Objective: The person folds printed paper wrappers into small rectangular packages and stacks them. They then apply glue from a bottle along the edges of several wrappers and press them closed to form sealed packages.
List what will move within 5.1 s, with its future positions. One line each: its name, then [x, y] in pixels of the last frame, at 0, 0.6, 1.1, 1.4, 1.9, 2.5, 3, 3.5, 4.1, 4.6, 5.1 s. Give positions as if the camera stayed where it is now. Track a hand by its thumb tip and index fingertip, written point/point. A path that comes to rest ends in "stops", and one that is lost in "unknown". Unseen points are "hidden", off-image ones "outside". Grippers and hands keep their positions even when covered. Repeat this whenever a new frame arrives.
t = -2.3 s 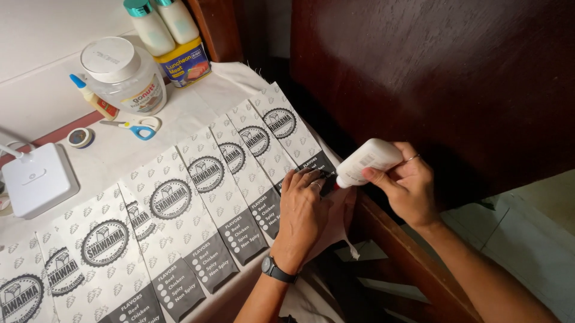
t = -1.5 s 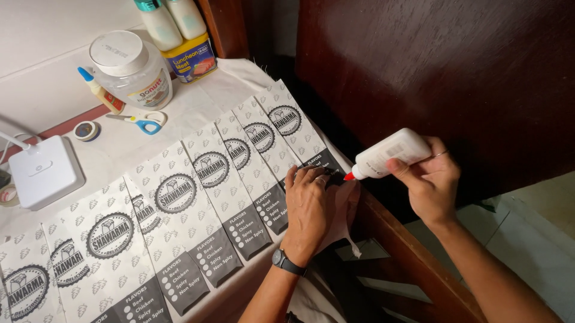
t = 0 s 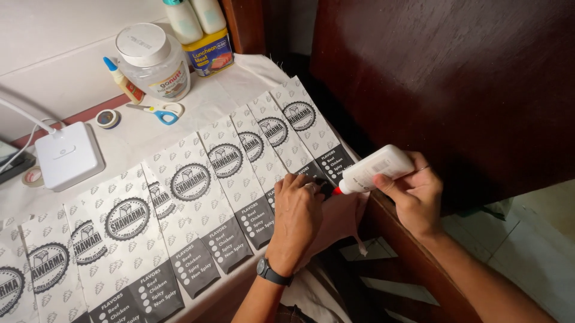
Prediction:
white glue bottle with red nozzle: [376, 170] [361, 179] [371, 173] [371, 173] [372, 171] [392, 171] [337, 196] [337, 198] [336, 198] [338, 198] [356, 198]
left hand: [321, 199]/[319, 195] [324, 213]/[319, 193] [328, 206]/[321, 192] [321, 199]/[320, 192] [307, 196]/[320, 193] [290, 197]/[299, 198] [299, 228]/[293, 211] [297, 231]/[292, 212] [293, 218]/[292, 212] [282, 213]/[291, 214] [264, 221]/[274, 217]
right hand: [378, 177]/[396, 158] [357, 190]/[374, 166] [372, 181]/[387, 161] [371, 182]/[389, 162] [371, 179]/[387, 161] [393, 175]/[416, 160] [329, 208]/[348, 185] [331, 208]/[349, 187] [332, 209]/[351, 189] [335, 207]/[353, 190] [356, 204]/[378, 188]

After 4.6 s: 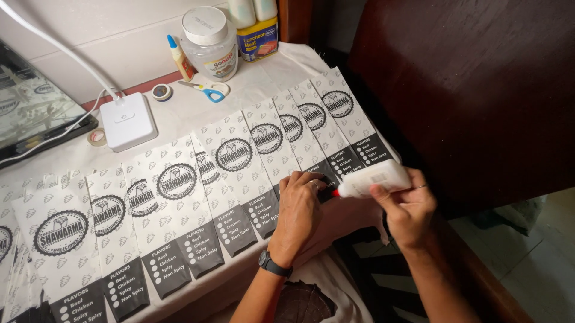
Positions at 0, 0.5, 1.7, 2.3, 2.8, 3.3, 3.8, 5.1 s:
white glue bottle with red nozzle: [374, 179] [391, 181] [346, 195] [340, 197] [346, 195] [354, 196] [297, 213] [323, 202]
left hand: [317, 191]/[325, 193] [300, 196]/[309, 194] [303, 225]/[300, 208] [292, 209]/[301, 209] [293, 209]/[303, 209] [266, 218]/[272, 217] [276, 244]/[270, 222] [240, 237]/[240, 236]
right hand: [370, 188]/[389, 173] [391, 186]/[414, 173] [343, 205]/[361, 188] [337, 206]/[355, 188] [345, 206]/[364, 190] [347, 203]/[370, 190] [297, 222]/[312, 202] [325, 209]/[344, 190]

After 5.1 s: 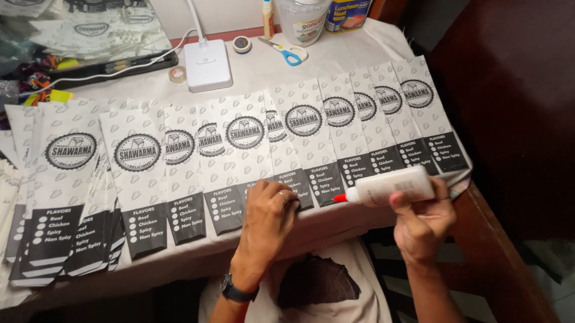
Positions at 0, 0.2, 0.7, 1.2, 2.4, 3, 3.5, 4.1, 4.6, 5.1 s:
white glue bottle with red nozzle: [390, 187] [352, 192] [346, 192] [331, 197] [311, 197] [293, 202] [307, 197] [258, 206] [270, 205] [293, 196]
left hand: [296, 201]/[297, 201] [294, 215]/[294, 204] [299, 216]/[294, 203] [287, 204]/[295, 207] [263, 224]/[258, 210] [243, 217]/[257, 207] [226, 217]/[227, 217] [222, 237]/[225, 219] [218, 223]/[225, 219] [198, 226]/[204, 217]
right hand: [392, 193]/[415, 180] [355, 200]/[371, 183] [345, 200]/[362, 184] [333, 206]/[351, 189] [310, 206]/[325, 187] [294, 212]/[309, 190] [310, 205]/[328, 186] [260, 218]/[273, 193] [269, 217]/[285, 192] [294, 204]/[313, 183]

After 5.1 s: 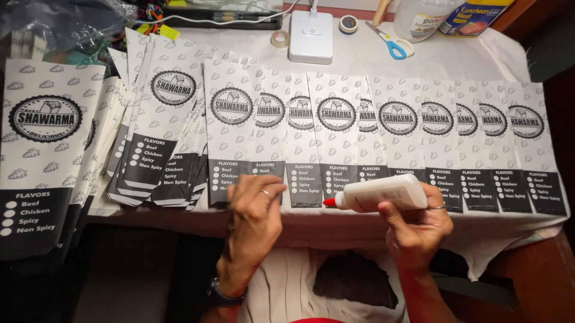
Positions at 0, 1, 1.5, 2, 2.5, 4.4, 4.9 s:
white glue bottle with red nozzle: [380, 194] [330, 186] [293, 187] [317, 186] [252, 181] [374, 39] [361, 38]
left hand: [277, 195]/[286, 189] [264, 208]/[264, 197] [251, 197]/[263, 196] [223, 187]/[225, 183] [220, 211]/[222, 189] [234, 214]/[243, 214] [314, 234]/[313, 228]
right hand: [381, 203]/[404, 187] [338, 195]/[357, 174] [298, 200]/[313, 176] [320, 193]/[341, 174] [254, 191]/[268, 167] [377, 26]/[385, 28] [431, 59]/[435, 57]

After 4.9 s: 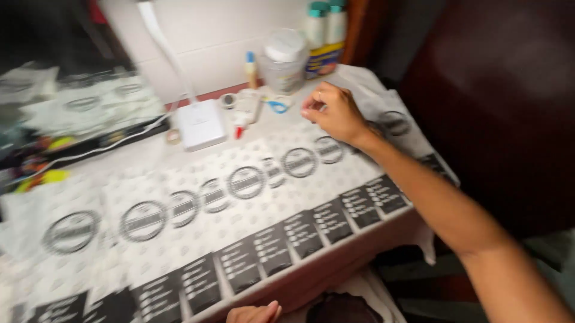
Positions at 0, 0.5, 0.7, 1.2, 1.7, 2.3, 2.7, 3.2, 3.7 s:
left hand: [278, 306]/[274, 302] [450, 212]/[449, 211] [428, 198]/[454, 176] [448, 188]/[446, 181] [440, 184]/[441, 193] [435, 189]/[437, 187] [439, 191]/[434, 186] [426, 202]/[430, 189] [410, 205]/[426, 199]
right hand: [304, 112]/[306, 110] [465, 183]/[463, 169] [463, 183]/[456, 172] [456, 189]/[456, 178] [465, 177]/[461, 180] [447, 173]/[455, 168] [458, 170]/[459, 168] [434, 196]/[423, 182] [435, 201]/[426, 188]

